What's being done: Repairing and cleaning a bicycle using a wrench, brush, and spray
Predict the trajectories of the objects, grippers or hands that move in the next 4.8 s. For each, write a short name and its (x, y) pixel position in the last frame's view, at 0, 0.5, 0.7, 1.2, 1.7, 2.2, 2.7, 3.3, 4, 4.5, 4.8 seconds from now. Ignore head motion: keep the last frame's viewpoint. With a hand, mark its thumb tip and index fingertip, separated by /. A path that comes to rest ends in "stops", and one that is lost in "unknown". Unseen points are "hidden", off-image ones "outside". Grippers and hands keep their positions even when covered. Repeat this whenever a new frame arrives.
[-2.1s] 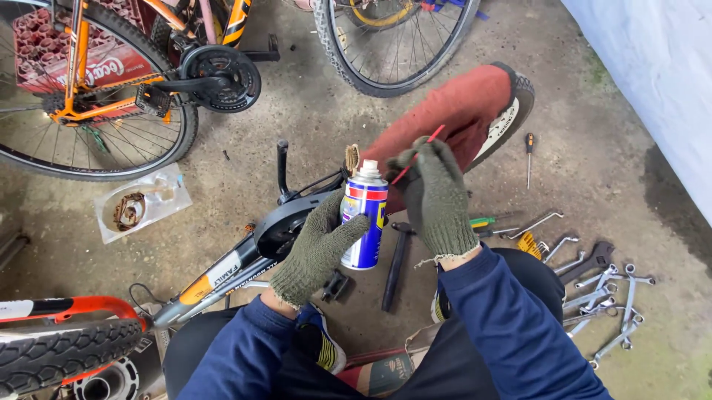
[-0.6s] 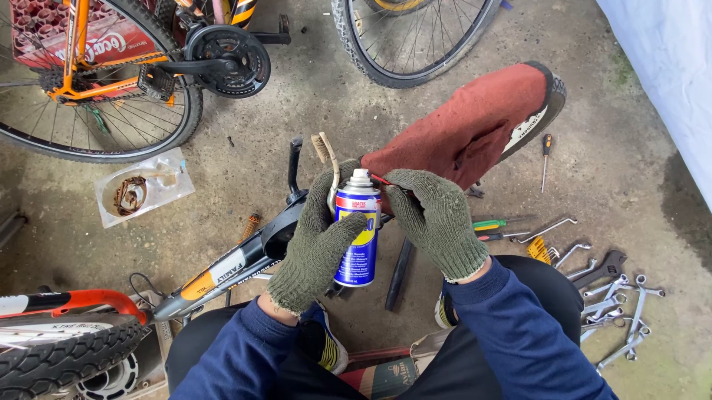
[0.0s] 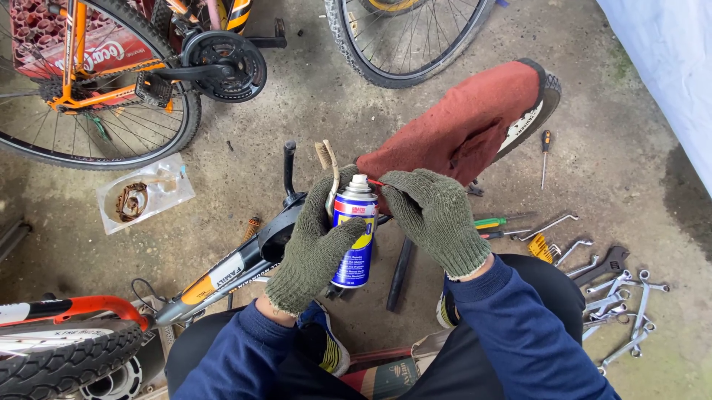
blue WD-40 spray can: (354, 233) (352, 232) (352, 233) (352, 232) (353, 231) (355, 227) (371, 235) (369, 226) (327, 212) stops
thin red spray straw: (377, 183) (377, 187) (378, 189) (378, 189) (378, 186) (378, 180) (393, 184) (413, 191) (351, 147) stops
white and green toothbrush: (334, 183) (343, 188) (342, 187) (345, 187) (345, 188) (343, 185) (378, 199) (488, 147) (416, 171) (395, 180) (397, 180)
left hand: (374, 213)/(356, 164) (378, 218)/(359, 174) (374, 217)/(362, 172) (374, 220)/(361, 175) (377, 217)/(362, 172) (380, 212)/(361, 168) (400, 233)/(385, 186) (388, 225)/(367, 166) (343, 201)/(302, 149) (342, 186)/(301, 139) (345, 183)/(300, 138)
right hand: (383, 209)/(383, 181) (392, 201)/(387, 176) (389, 204)/(388, 175) (383, 204)/(393, 172) (381, 198)/(391, 169) (379, 190)/(388, 163) (371, 204)/(372, 176) (530, 123)/(518, 106) (409, 172)/(430, 123) (386, 176)/(388, 145) (388, 178)/(395, 144)

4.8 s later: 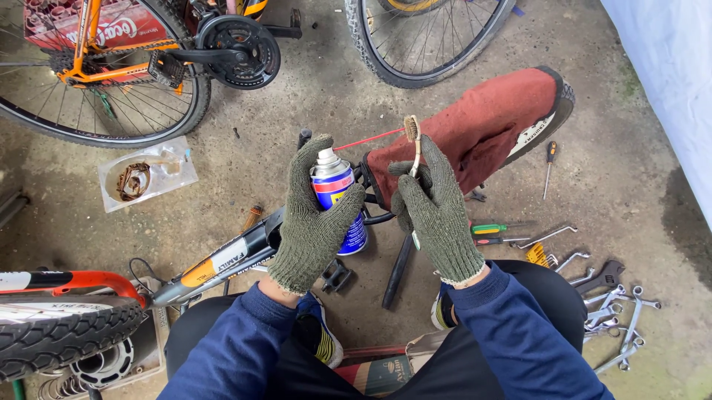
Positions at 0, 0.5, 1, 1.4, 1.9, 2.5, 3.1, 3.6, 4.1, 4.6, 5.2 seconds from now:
left hand: (363, 177)/(321, 128) (360, 177)/(317, 128) (366, 185)/(326, 136) (367, 182)/(325, 132) (362, 181)/(320, 133) (367, 184)/(326, 137) (369, 182)/(332, 146) (366, 177)/(329, 145) (371, 179)/(336, 147) stops
right hand: (404, 175)/(414, 142) (404, 174)/(412, 140) (402, 176)/(409, 144) (402, 174)/(410, 140) (402, 172)/(406, 142) (400, 174)/(403, 143) (399, 176)/(401, 145) (400, 181)/(409, 144) (402, 174)/(407, 142) (404, 173)/(392, 151) (405, 181)/(396, 153)

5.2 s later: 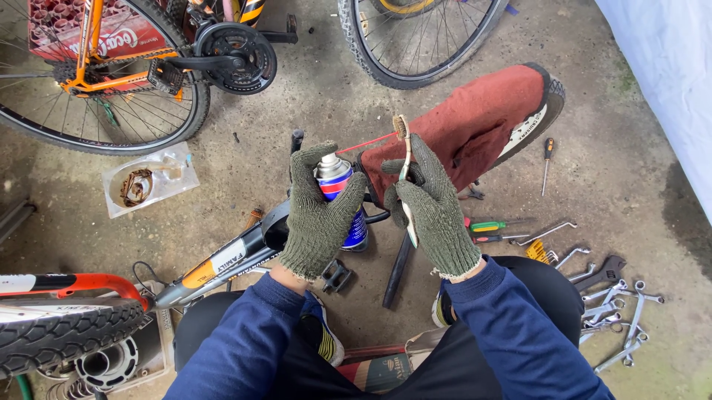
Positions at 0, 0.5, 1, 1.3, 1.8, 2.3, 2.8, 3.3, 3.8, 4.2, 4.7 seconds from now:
blue WD-40 spray can: (342, 203) (345, 204) (345, 205) (349, 207) (377, 224) (399, 260) (374, 260) (382, 260) (383, 257) (382, 257) (378, 264)
thin red spray straw: (367, 142) (371, 147) (372, 148) (377, 149) (411, 181) (416, 239) (405, 236) (395, 234) (386, 232) hidden hidden
white and green toothbrush: (404, 178) (404, 178) (405, 178) (410, 177) (486, 152) (532, 160) (548, 160) (536, 160) (477, 146) (407, 188) (353, 248)
left hand: (364, 171)/(330, 146) (372, 179)/(340, 152) (376, 175)/(345, 150) (377, 177)/(346, 151) (395, 216)/(378, 172) (407, 265)/(416, 232) (384, 261)/(380, 231) (392, 256)/(376, 236) (388, 252)/(379, 247) (388, 279)/(376, 263) (348, 294)/(334, 279)
right hand: (395, 178)/(387, 151) (394, 175)/(382, 153) (394, 176)/(382, 154) (400, 174)/(389, 151) (472, 160)/(499, 112) (515, 162)/(529, 132) (539, 167)/(561, 132) (527, 167)/(537, 144) (465, 157)/(473, 127) (403, 201)/(405, 182) (363, 254)/(366, 239)

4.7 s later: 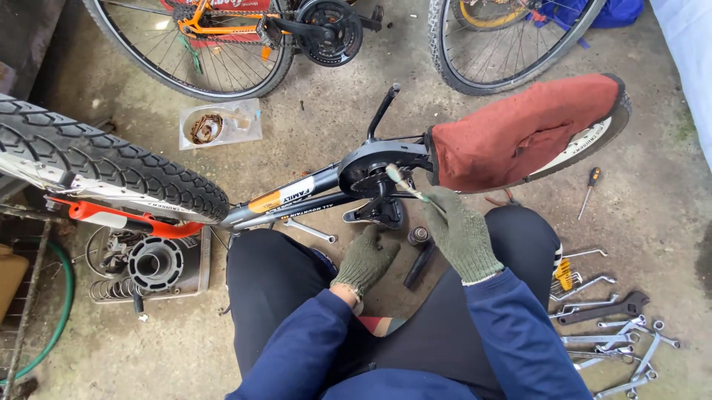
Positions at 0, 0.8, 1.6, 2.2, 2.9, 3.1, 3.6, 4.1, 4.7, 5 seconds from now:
white and green toothbrush: (421, 196) (448, 197) (393, 220) (377, 224) (394, 219) (395, 218) (420, 210) (409, 195) (437, 157) (407, 161)
left hand: (400, 241)/(387, 229) (382, 211)/(371, 208) (356, 203)/(340, 204) (351, 191)/(340, 199) (346, 193)/(339, 200) (345, 193)/(338, 199) (352, 200)/(340, 203) (356, 204)/(348, 206) (361, 210)/(348, 210) (364, 212)/(350, 211)
right hand: (428, 202)/(433, 190) (440, 215)/(448, 206) (396, 230)/(395, 220) (377, 234)/(378, 228) (393, 231)/(392, 231) (397, 229)/(398, 232) (411, 224)/(415, 213) (417, 205)/(420, 193) (451, 165)/(457, 156) (423, 171)/(429, 162)

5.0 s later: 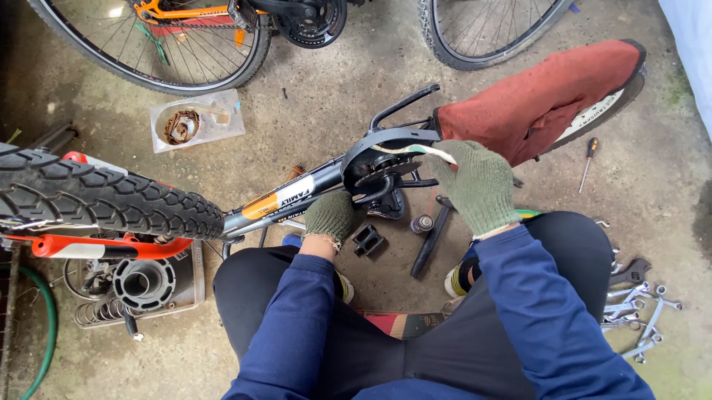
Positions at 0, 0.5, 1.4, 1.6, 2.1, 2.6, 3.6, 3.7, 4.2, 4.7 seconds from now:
white and green toothbrush: (414, 149) (435, 159) (431, 142) (425, 141) (439, 150) (445, 146) (435, 149) (429, 152) (427, 148) (429, 156)
grey and orange Family bicycle: (345, 172) (346, 171) (346, 159) (348, 153) (357, 143) (350, 141) stops
left hand: (367, 206)/(351, 205) (370, 210)/(353, 207) (357, 160)/(344, 144) (383, 131)/(382, 110) (401, 123)/(406, 108) stops
right hand: (432, 158)/(438, 148) (451, 168)/(455, 156) (454, 109)/(457, 120) (446, 103)/(450, 116) (463, 129)/(468, 128) (473, 121)/(473, 128) (462, 128)/(463, 134) (455, 125)/(457, 136) (452, 122)/(460, 123) (463, 124)/(467, 127)

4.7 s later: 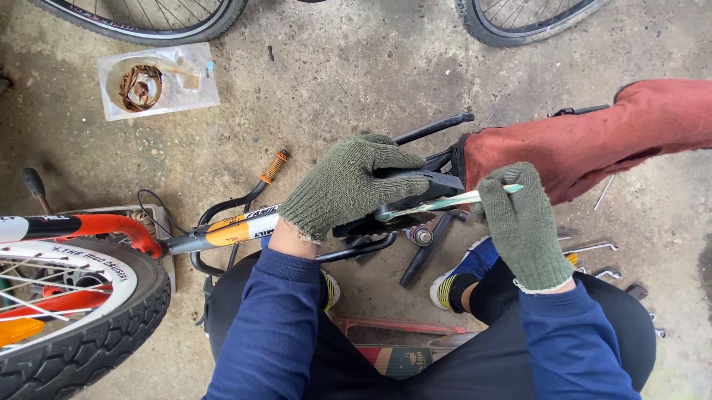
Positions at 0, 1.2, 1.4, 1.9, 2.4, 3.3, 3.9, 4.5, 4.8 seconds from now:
white and green toothbrush: (448, 202) (433, 207) (434, 208) (459, 209) (469, 212) (460, 202) (458, 199) (431, 214) (460, 198)
right hand: (501, 172)/(504, 174) (458, 197)/(475, 182) (459, 191)/(459, 182) (492, 193)/(491, 185) (491, 212)/(505, 201) (461, 201)/(474, 185) (457, 193)/(468, 184) (431, 205)/(443, 192) (448, 199)/(456, 191)

